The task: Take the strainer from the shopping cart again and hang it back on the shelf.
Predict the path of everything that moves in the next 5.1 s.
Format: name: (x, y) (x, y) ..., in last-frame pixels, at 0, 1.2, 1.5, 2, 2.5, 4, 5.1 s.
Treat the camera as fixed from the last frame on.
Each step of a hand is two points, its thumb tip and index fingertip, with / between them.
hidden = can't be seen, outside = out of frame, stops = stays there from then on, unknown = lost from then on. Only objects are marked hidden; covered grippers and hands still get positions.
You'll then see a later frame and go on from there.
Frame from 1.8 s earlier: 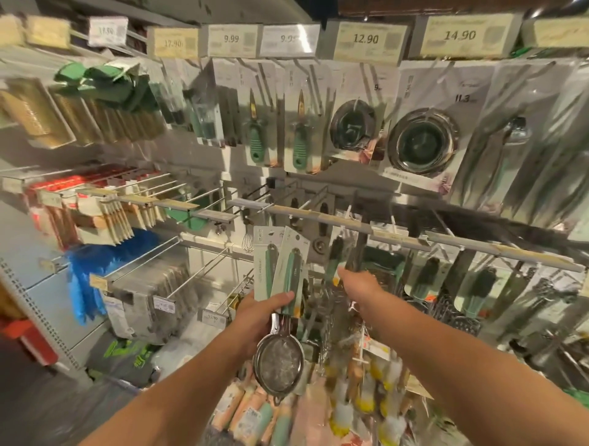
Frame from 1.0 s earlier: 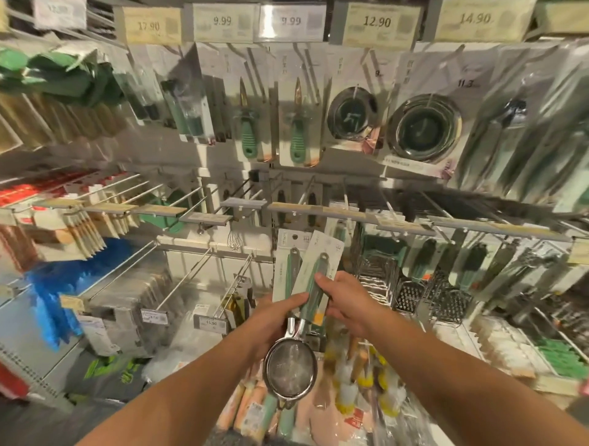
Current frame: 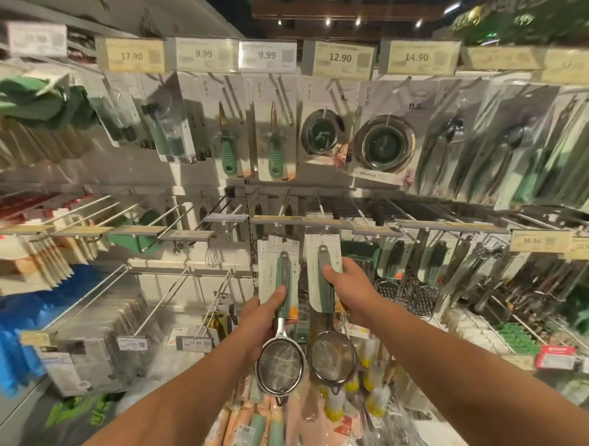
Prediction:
green-handled mesh strainer: (282, 317) (284, 316) (293, 316) (304, 316) (330, 316) hidden hidden
green-handled mesh strainer: hidden hidden hidden (288, 306) (287, 319) (302, 317) (320, 303)
left hand: (287, 286)/(283, 291) (289, 286)/(285, 291) (297, 290)/(297, 290) (296, 284)/(293, 284) (294, 286)/(289, 294) (300, 286)/(298, 291) (302, 288)/(305, 289)
right hand: (324, 261)/(325, 259) (315, 271)/(320, 282) (294, 274)/(297, 284) (306, 273)/(317, 285) (327, 266)/(329, 269) (296, 267)/(308, 281) (326, 252)/(330, 256)

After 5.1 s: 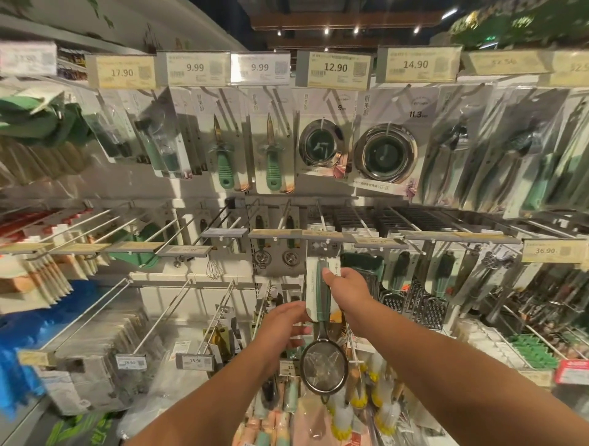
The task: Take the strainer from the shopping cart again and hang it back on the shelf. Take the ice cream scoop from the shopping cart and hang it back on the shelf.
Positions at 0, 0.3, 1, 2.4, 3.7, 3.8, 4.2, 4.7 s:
green-handled mesh strainer: (323, 320) (321, 311) (319, 288) hidden hidden hidden hidden hidden
left hand: (304, 305)/(307, 304) (279, 295)/(292, 304) (300, 298)/(307, 304) outside outside outside outside outside
right hand: (328, 265)/(333, 269) (323, 263)/(336, 268) (348, 285)/(353, 302) outside unknown

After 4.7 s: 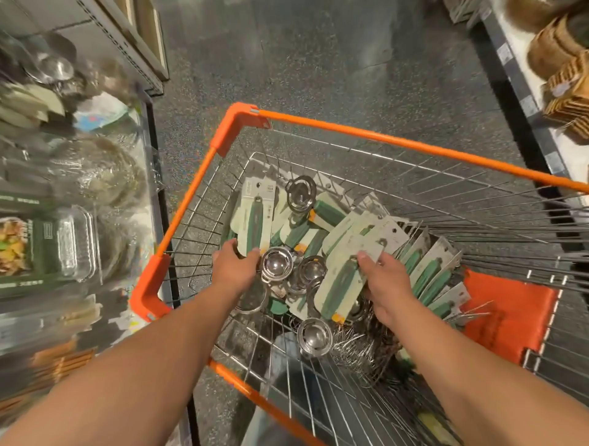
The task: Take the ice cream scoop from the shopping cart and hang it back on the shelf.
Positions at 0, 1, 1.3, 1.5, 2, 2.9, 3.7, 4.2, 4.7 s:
green-handled mesh strainer: (252, 248) (246, 236) (245, 244) (250, 240) (254, 230) hidden hidden hidden hidden
green-handled steel scoop: (337, 296) (335, 293) (327, 278) (310, 279) (272, 266) (246, 261) (253, 260) (252, 253) (218, 249)
green-handled steel scoop: hidden hidden hidden hidden hidden (308, 234) (298, 235) (318, 245) (303, 223)
green-handled steel scoop: hidden hidden hidden hidden hidden hidden hidden (300, 255) (283, 246)
left hand: (256, 247)/(234, 239) (251, 238)/(242, 241) (242, 238)/(241, 234) (251, 233)/(250, 231) (291, 253)/(280, 243) (260, 243)/(254, 240) (265, 248)/(260, 240) (266, 237)/(261, 229) (232, 217)/(233, 207)
right hand: (360, 251)/(364, 251) (348, 254)/(356, 252) (349, 220)/(364, 222) (327, 212)/(325, 218) (294, 195)/(293, 208) (296, 231)/(303, 243) (291, 222)/(322, 233) (299, 229)/(335, 220) (284, 223)/(284, 210)

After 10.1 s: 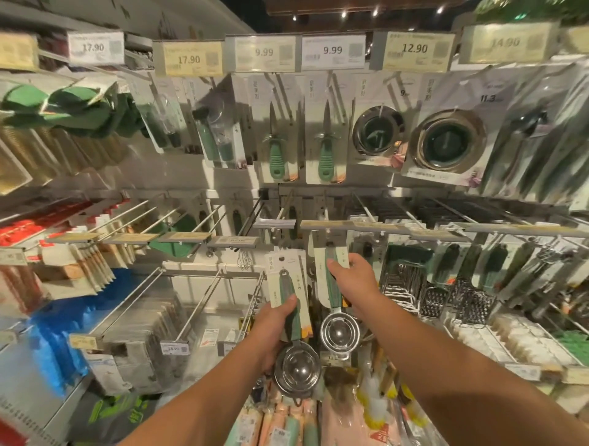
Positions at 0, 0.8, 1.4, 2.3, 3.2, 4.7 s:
green-handled mesh strainer: hidden hidden hidden (293, 314) (304, 326) (367, 298)
green-handled steel scoop: (292, 324) (305, 325) (310, 324) (331, 308) (325, 269) (325, 269)
green-handled steel scoop: (335, 296) (333, 267) hidden hidden hidden hidden
left hand: (300, 295)/(296, 298) (303, 296)/(313, 297) (310, 294)/(308, 293) (295, 287)/(291, 291) (305, 307)/(309, 308) (323, 281)/(337, 291)
right hand: (328, 255)/(337, 256) (313, 279)/(314, 283) (311, 279)/(315, 293) (333, 256)/(342, 258) (310, 284)/(312, 293) (371, 256)/(382, 264)

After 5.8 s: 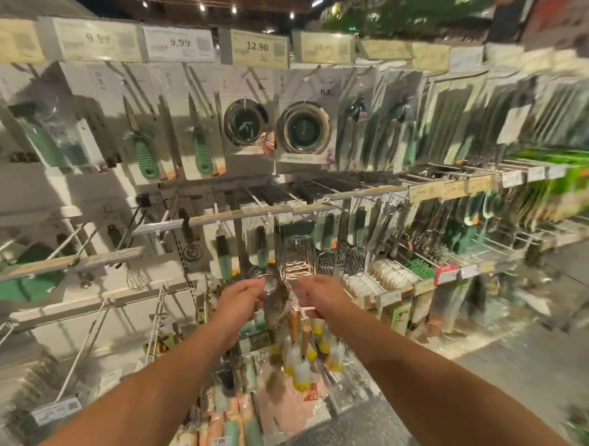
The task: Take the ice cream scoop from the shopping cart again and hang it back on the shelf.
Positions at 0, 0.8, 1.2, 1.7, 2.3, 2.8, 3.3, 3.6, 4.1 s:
left hand: (262, 283)/(266, 284) (488, 326)/(492, 330) outside outside outside outside outside outside outside
right hand: (299, 278)/(298, 287) (537, 338)/(529, 346) outside outside outside outside outside outside outside

